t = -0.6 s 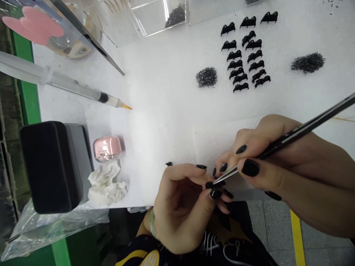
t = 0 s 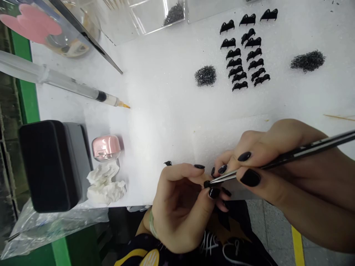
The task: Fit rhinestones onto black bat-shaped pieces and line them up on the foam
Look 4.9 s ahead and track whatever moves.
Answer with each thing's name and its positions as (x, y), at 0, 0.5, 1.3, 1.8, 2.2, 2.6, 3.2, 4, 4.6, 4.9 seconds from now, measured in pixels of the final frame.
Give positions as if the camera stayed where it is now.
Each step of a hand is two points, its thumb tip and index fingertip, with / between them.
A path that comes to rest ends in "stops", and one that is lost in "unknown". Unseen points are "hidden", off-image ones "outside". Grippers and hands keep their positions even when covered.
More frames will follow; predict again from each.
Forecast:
black tweezers with yellow end: (294, 154) (295, 165) hidden hidden (294, 135) (293, 135) (291, 135) (296, 167) (293, 152) hidden
left hand: (215, 185)/(206, 170) (217, 187)/(206, 174) (215, 187)/(205, 171) (215, 188)/(206, 170) (216, 190)/(209, 168) (216, 193)/(210, 170) (215, 193)/(210, 171) (214, 189)/(207, 171) stops
right hand: (236, 171)/(253, 168) (234, 178)/(247, 173) unknown

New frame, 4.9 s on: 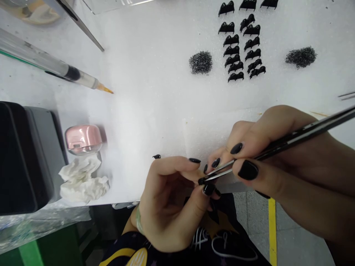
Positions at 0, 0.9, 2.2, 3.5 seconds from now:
black tweezers with yellow end: hidden (285, 129) hidden outside
black bat-shaped piece: (206, 183) (205, 183) (227, 176) outside
black bat-shaped piece: (156, 157) (156, 157) (156, 157) (159, 164)
left hand: (207, 183)/(201, 164) (207, 182)/(200, 165) (207, 193)/(202, 172) (164, 159)/(162, 150)

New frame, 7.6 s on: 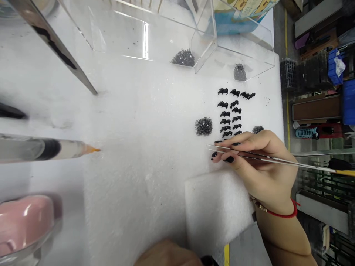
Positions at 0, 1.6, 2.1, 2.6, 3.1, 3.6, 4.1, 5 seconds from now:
black tweezers with yellow end: (275, 160) (279, 153) (279, 153) (266, 220) (267, 218) (261, 217) (261, 207) (259, 224)
black bat-shaped piece: hidden hidden hidden (195, 256) (190, 251) (188, 248) stops
right hand: (224, 153)/(237, 151) (225, 151)/(238, 149) (225, 150)/(238, 148) (241, 259)/(245, 242) outside (209, 248)/(233, 264) (206, 242)/(231, 247) (212, 238)/(240, 262)

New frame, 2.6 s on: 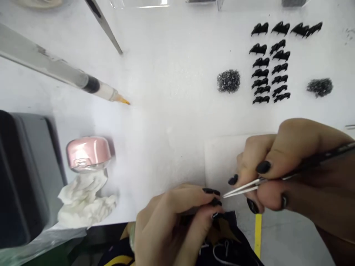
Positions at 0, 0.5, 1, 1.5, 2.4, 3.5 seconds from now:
black tweezers with yellow end: hidden (313, 169) (304, 171) (306, 160) (299, 178) (297, 174)
black bat-shaped piece: (214, 202) (209, 197) (207, 195) (207, 195) (209, 195) (215, 199)
left hand: (221, 209)/(220, 204) (213, 200)/(205, 194) (207, 198)/(203, 194) (205, 199)/(207, 193) (209, 196)/(204, 193) (205, 197)/(212, 199)
right hand: (264, 199)/(273, 186) (240, 202)/(266, 212) (227, 192)/(255, 206) (224, 187)/(253, 193) (232, 186)/(265, 208) (232, 194)/(259, 198)

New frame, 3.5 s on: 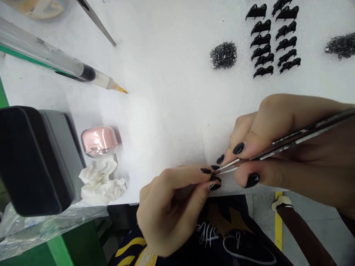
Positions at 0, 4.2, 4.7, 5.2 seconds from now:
right hand: (228, 168)/(255, 169) outside outside unknown

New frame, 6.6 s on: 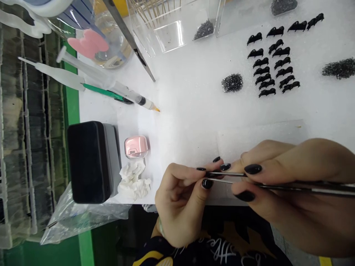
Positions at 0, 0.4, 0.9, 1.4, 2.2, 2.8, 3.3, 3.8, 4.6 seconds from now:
black tweezers with yellow end: (297, 187) (298, 179) (298, 173) (297, 169) (295, 144) (296, 138) outside (171, 129) (171, 129)
black bat-shaped piece: (210, 176) (210, 175) (211, 176) (213, 176) (216, 177) (217, 177) (216, 179) outside (239, 147)
left hand: (208, 175)/(205, 178) (206, 177)/(203, 178) (206, 176)/(205, 177) (205, 177)/(206, 179) (210, 175)/(215, 178) (210, 174)/(214, 176) (205, 173)/(204, 176) outside/(191, 241) (242, 133)/(259, 138)
right hand: (227, 192)/(241, 186) (226, 183)/(242, 191) (225, 206)/(248, 171) (240, 172)/(258, 177) (237, 161)/(249, 164) (234, 158)/(248, 160) (256, 133)/(276, 129) (184, 137)/(190, 128) (254, 98)/(245, 90)

